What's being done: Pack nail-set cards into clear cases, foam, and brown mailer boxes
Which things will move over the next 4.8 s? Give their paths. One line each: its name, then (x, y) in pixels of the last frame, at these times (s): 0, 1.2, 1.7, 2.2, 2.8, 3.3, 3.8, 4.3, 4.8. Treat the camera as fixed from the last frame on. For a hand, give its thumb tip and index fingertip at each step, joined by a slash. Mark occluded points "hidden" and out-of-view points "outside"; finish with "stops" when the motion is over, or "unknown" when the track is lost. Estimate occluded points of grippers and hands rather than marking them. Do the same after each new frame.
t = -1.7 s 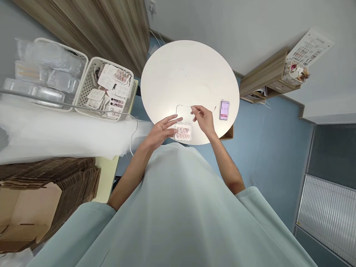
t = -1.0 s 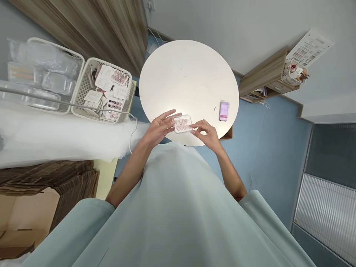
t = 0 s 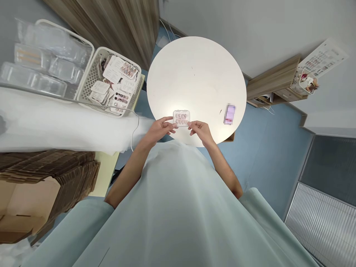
clear plastic case with pink nail set: (181, 118) (164, 120) stops
white foam wrapping sheet: hidden hidden hidden hidden (115, 134) (119, 135) (98, 132) (141, 118) (182, 122)
left hand: (179, 124)/(175, 118) (162, 123)/(159, 121) (159, 124)/(160, 121) (136, 124)/(138, 120) (112, 133)/(92, 125) (99, 134)/(107, 131) (84, 129)/(89, 122) (125, 119)/(119, 103) (176, 103)/(184, 101)
right hand: (186, 121)/(189, 128) (168, 125)/(168, 127) (169, 125)/(168, 126) (150, 118)/(150, 118) (108, 127)/(110, 127) (112, 131)/(112, 132) (98, 134)/(82, 119) (148, 112)/(152, 113) (189, 123)/(199, 112)

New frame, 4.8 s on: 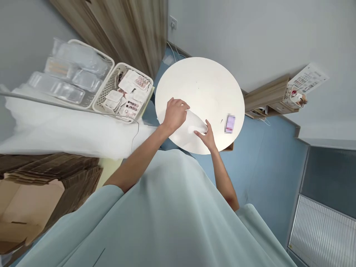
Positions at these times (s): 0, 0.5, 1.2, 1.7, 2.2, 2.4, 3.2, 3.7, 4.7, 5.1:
clear plastic case with pink nail set: (169, 126) (169, 126) (169, 126) (169, 126) (170, 126) (174, 127) (193, 135) (191, 134) stops
white foam wrapping sheet: (188, 129) (199, 125) (197, 127) (195, 125) (195, 126) (196, 127) (196, 126) (194, 124) stops
left hand: (184, 111)/(191, 110) (204, 121)/(197, 106) (189, 143)/(191, 136) (176, 136)/(178, 126) (167, 131)/(172, 123) (170, 132)/(174, 122) (189, 140)/(193, 132) (187, 134)/(186, 134) (184, 135)/(184, 135) (184, 134)/(183, 136)
right hand: (195, 130)/(204, 120) (208, 126)/(206, 127) (206, 138)/(206, 137) (205, 140)/(204, 139) (203, 142)/(205, 140) (204, 143)/(204, 141) (204, 144)/(203, 144) (192, 139)/(191, 140) stops

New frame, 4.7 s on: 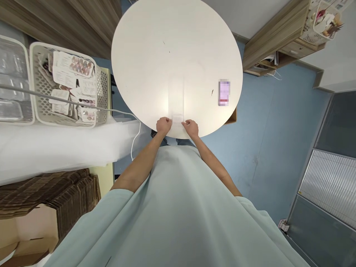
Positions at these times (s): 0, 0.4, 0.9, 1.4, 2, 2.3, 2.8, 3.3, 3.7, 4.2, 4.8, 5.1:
left hand: (170, 121)/(171, 121) (170, 120)/(170, 122) (179, 129)/(181, 119) (176, 129)/(181, 121) (174, 130)/(180, 123) (176, 129)/(179, 122) (174, 125)/(172, 119) (172, 115)/(171, 119) (172, 114)/(175, 107) (175, 132)/(175, 119) (169, 118)/(168, 121) (170, 114)/(166, 114)
right hand: (183, 122)/(184, 122) (180, 121)/(181, 122) (180, 121)/(182, 122) (180, 124)/(182, 127) (188, 128)/(181, 121) (187, 127)/(180, 122) (183, 120)/(181, 118) (180, 115)/(182, 115) (182, 113)/(176, 112) (180, 128)/(177, 121) (180, 115)/(179, 116) (182, 115)/(181, 113)

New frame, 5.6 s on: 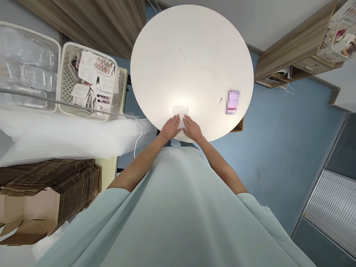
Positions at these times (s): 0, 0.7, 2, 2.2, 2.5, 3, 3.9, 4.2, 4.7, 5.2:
white foam wrapping sheet: (181, 118) (180, 122) (168, 116) (158, 114) stops
brown cardboard mailer box: (25, 217) (25, 217) (25, 217) (25, 217) (25, 217) (25, 217) (25, 217) (25, 217) (4, 215) (2, 217)
left hand: (181, 128)/(182, 117) (180, 124)/(177, 123) (164, 122)/(163, 120) (154, 120)/(153, 118) (150, 121)/(150, 119) (152, 132)/(153, 128) (123, 165)/(117, 156) (83, 191)/(72, 184) (66, 194)/(65, 188) (55, 199)/(68, 187)
right hand: (184, 128)/(182, 118) (185, 125)/(185, 122) (170, 122)/(173, 121) (161, 120)/(163, 118) (163, 120)/(166, 119) (176, 125)/(179, 125) (148, 139)/(150, 136) (109, 166)/(110, 161) (82, 194)/(82, 188) (86, 189)/(72, 181)

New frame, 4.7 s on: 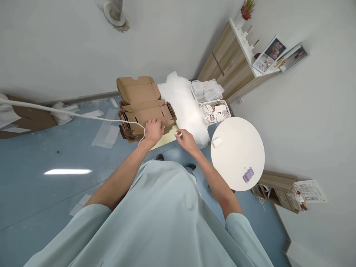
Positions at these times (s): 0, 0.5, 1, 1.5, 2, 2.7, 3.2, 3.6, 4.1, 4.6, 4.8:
brown cardboard mailer box: (144, 105) (144, 105) (143, 101) (183, 100) (247, 134) (237, 156) (231, 158) stops
left hand: (163, 127)/(163, 123) (161, 123)/(164, 125) (160, 122)/(169, 117) (185, 116)/(198, 111) (238, 150)/(243, 151) (225, 165)/(228, 168) (216, 158)/(218, 159) (215, 160)/(216, 160) (218, 157)/(221, 153) (220, 153)/(220, 149) (221, 153)/(219, 153)
right hand: (176, 135)/(175, 133) (169, 135)/(168, 125) (170, 138)/(168, 129) (214, 109)/(212, 106) (258, 149)/(255, 148) (239, 171)/(239, 171) (236, 163)/(238, 161) (230, 163)/(235, 159) (221, 169)/(232, 161) stops

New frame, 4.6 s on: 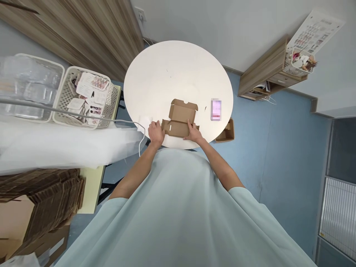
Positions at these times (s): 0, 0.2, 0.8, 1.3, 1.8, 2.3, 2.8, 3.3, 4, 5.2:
white foam wrapping sheet: (144, 123) (144, 123) (144, 123) (144, 123) (144, 123) (144, 123) (144, 123) (144, 123) (145, 122) (183, 126)
left hand: (163, 129)/(161, 122) (164, 128)/(165, 128) (169, 132)/(169, 130) (169, 131)/(168, 131) (168, 132)/(168, 131) (169, 132)/(168, 131) (169, 132)/(169, 132) (171, 130)/(171, 131) (150, 124)/(141, 118) (181, 127)/(178, 123)
right hand: (182, 140)/(187, 118) (182, 140)/(187, 118) (183, 140)/(187, 118) (184, 138)/(187, 120) (198, 132)/(198, 134) (189, 130)/(189, 131) (192, 129)/(191, 131) (193, 128)/(193, 131) (192, 125)/(193, 131) (186, 128)/(188, 127)

